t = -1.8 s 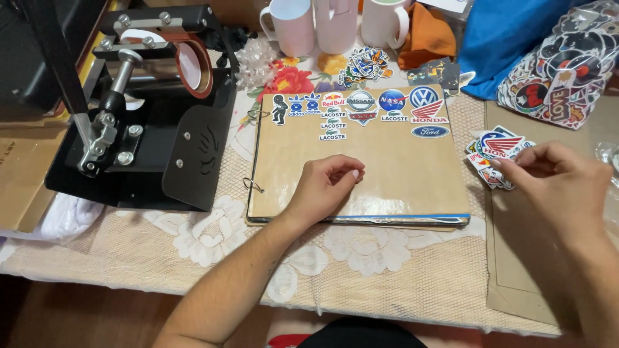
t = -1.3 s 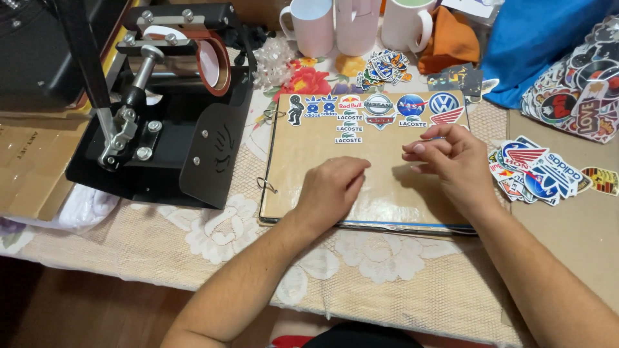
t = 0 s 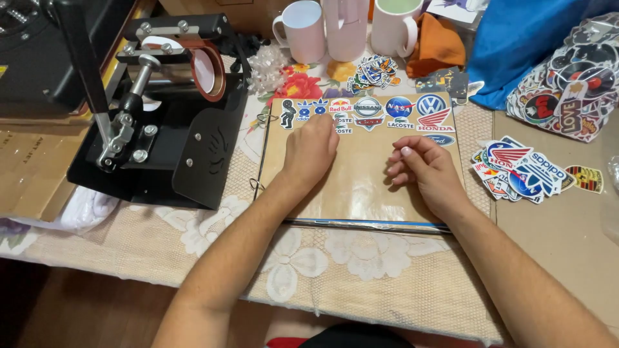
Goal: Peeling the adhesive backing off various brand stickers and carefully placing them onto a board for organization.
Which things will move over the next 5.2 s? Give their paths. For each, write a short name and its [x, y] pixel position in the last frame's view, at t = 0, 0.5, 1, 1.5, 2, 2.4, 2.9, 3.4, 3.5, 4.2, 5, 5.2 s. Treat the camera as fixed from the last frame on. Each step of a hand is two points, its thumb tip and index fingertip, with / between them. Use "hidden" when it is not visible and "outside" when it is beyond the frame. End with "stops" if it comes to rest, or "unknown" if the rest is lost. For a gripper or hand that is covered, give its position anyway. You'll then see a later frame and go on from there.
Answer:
Lacoste crocodile sticker: [363, 146] [378, 162] [372, 160] [372, 164] [376, 162] [385, 162] [522, 179] hidden hidden hidden hidden hidden
Lacoste crocodile sticker: [343, 130] [343, 130] [343, 130] [343, 130] [343, 130] [343, 130] [343, 130] [343, 130] [343, 130] [347, 131] [348, 114] [348, 109]
left hand: [330, 128]/[329, 134] [374, 163]/[377, 164] [372, 164]/[380, 166] [373, 169]/[382, 171] [370, 164]/[380, 171] [380, 166]/[389, 164] [325, 139]/[330, 143] [329, 135]/[329, 142] [329, 135]/[328, 142] [329, 129]/[326, 141] [330, 121]/[327, 122] [344, 116]/[345, 112]
right hand: [402, 149]/[396, 146] [386, 161]/[385, 157] [386, 168]/[383, 166] [386, 168]/[383, 166] [403, 153]/[397, 156] [395, 159]/[417, 140] [521, 181]/[545, 167] [383, 134]/[369, 130] [380, 133]/[364, 130] [370, 144]/[360, 147] [369, 143]/[360, 140] [369, 135]/[366, 130]

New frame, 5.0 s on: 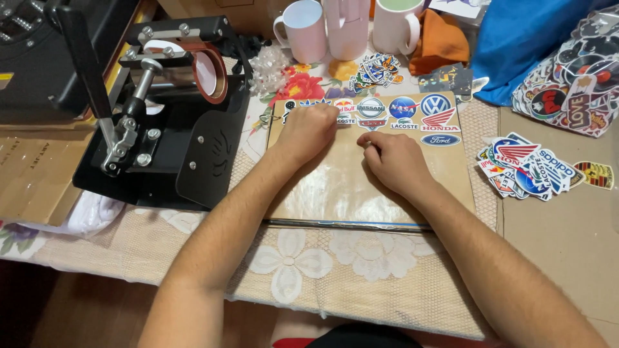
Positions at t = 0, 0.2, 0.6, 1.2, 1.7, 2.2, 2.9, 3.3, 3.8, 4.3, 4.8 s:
Lacoste crocodile sticker: [349, 114] [349, 109] [355, 136] [357, 142] [350, 141] [353, 151] [355, 144] [459, 122] [494, 146] [532, 173] [532, 173]
left hand: [332, 121]/[329, 122] [346, 116]/[346, 112] [352, 143]/[356, 137] [354, 150]/[358, 144] [348, 146]/[352, 142] [352, 151]/[356, 149] [350, 147]/[357, 145] [338, 138]/[345, 131] [329, 127]/[329, 135] [340, 120]/[336, 128] [337, 111]/[335, 108]
right hand: [372, 143]/[362, 139] [371, 135]/[368, 130] [364, 142]/[364, 137] [364, 147]/[366, 145] [378, 129]/[373, 128] [360, 149]/[361, 144] [389, 122]/[377, 126] [470, 127]/[477, 121] [478, 164]/[495, 163] [382, 135]/[365, 137] [384, 124]/[373, 136]

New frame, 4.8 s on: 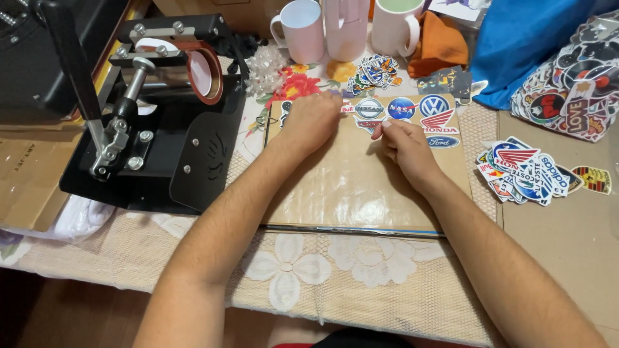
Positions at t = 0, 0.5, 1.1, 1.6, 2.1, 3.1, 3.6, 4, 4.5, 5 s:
Lacoste crocodile sticker: [348, 132] [350, 136] [350, 143] [350, 144] [346, 144] [352, 148] [457, 133] [531, 184] hidden hidden
black human figure sticker: [288, 116] [288, 116] [288, 116] [288, 116] [288, 116] [288, 116] [288, 116] [288, 116] [286, 110] [309, 119]
left hand: [336, 111]/[333, 109] [351, 145]/[352, 138] [353, 150]/[357, 151] [350, 148]/[355, 152] [347, 147]/[353, 151] [349, 149]/[354, 153] [332, 139]/[336, 127] [289, 131]/[280, 128] [289, 126]/[289, 130] [283, 115]/[282, 119]
right hand: [385, 125]/[373, 137] [360, 146]/[358, 138] [359, 146]/[359, 146] [362, 139]/[360, 143] [358, 145]/[356, 141] [369, 133]/[361, 140] [466, 137]/[481, 121] [518, 183]/[538, 170] [348, 143]/[336, 146] [346, 152]/[335, 154]

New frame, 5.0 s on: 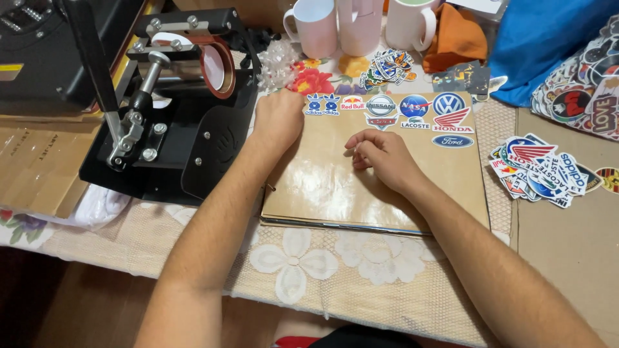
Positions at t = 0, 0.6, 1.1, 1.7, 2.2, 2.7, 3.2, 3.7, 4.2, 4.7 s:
black human figure sticker: [321, 111] [360, 127] [375, 136] [371, 149] [367, 154] [371, 147] [375, 146] [366, 145] [377, 151] [560, 188]
left hand: [295, 108]/[294, 112] [351, 138]/[356, 130] [362, 152]/[369, 134] [366, 155]/[374, 144] [361, 153]/[367, 148] [360, 150]/[368, 145] [366, 153]/[373, 150] [357, 147]/[362, 145] [365, 150]/[370, 144] [304, 129]/[308, 120]
right hand: [357, 145]/[346, 147] [392, 128]/[380, 125] [371, 145]/[380, 141] [377, 150]/[375, 151] [373, 154]/[369, 155] [368, 152]/[374, 158] [372, 155]/[371, 158] [375, 147]/[368, 154] [388, 145]/[422, 127] [556, 195]/[573, 192]

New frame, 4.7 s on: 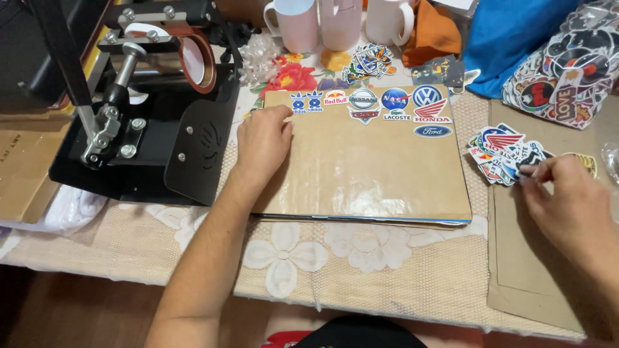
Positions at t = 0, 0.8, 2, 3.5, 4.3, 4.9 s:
blue Adidas sticker: [298, 102] hidden [340, 117] [346, 134] [439, 141] [506, 146]
left hand: [287, 123]/[290, 114] [294, 111]/[292, 123] [334, 123]/[338, 117] [340, 135]/[348, 140] [515, 151]/[511, 159] [308, 110]/[308, 113]
right hand: [527, 178]/[541, 175] [362, 138]/[346, 141] [349, 134]/[349, 129] [359, 128]/[361, 132] [369, 123]/[366, 118] [396, 117]/[381, 123]

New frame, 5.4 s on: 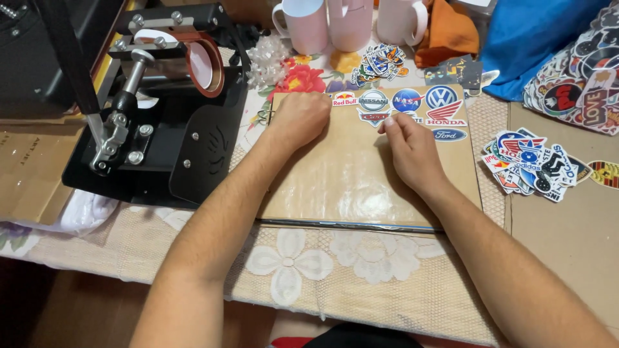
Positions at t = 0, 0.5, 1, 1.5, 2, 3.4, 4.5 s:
blue Adidas sticker: [320, 94] [318, 86] [353, 139] [353, 141] [350, 137] [532, 161] [532, 161]
Red Bull sticker: [344, 100] [344, 100] [344, 100] [344, 100] [344, 100] [352, 98] [365, 123]
left hand: [320, 109]/[321, 110] [315, 89]/[318, 93] [349, 136]/[354, 136] [355, 140]/[361, 140] [341, 137]/[350, 137] [339, 104]/[340, 108] [365, 126]/[369, 124]
right hand: [391, 118]/[381, 130] [395, 120]/[387, 122] [363, 140]/[360, 139] [365, 143]/[364, 142] [385, 120]/[380, 123] [414, 116]/[400, 110] [373, 129]/[372, 119]

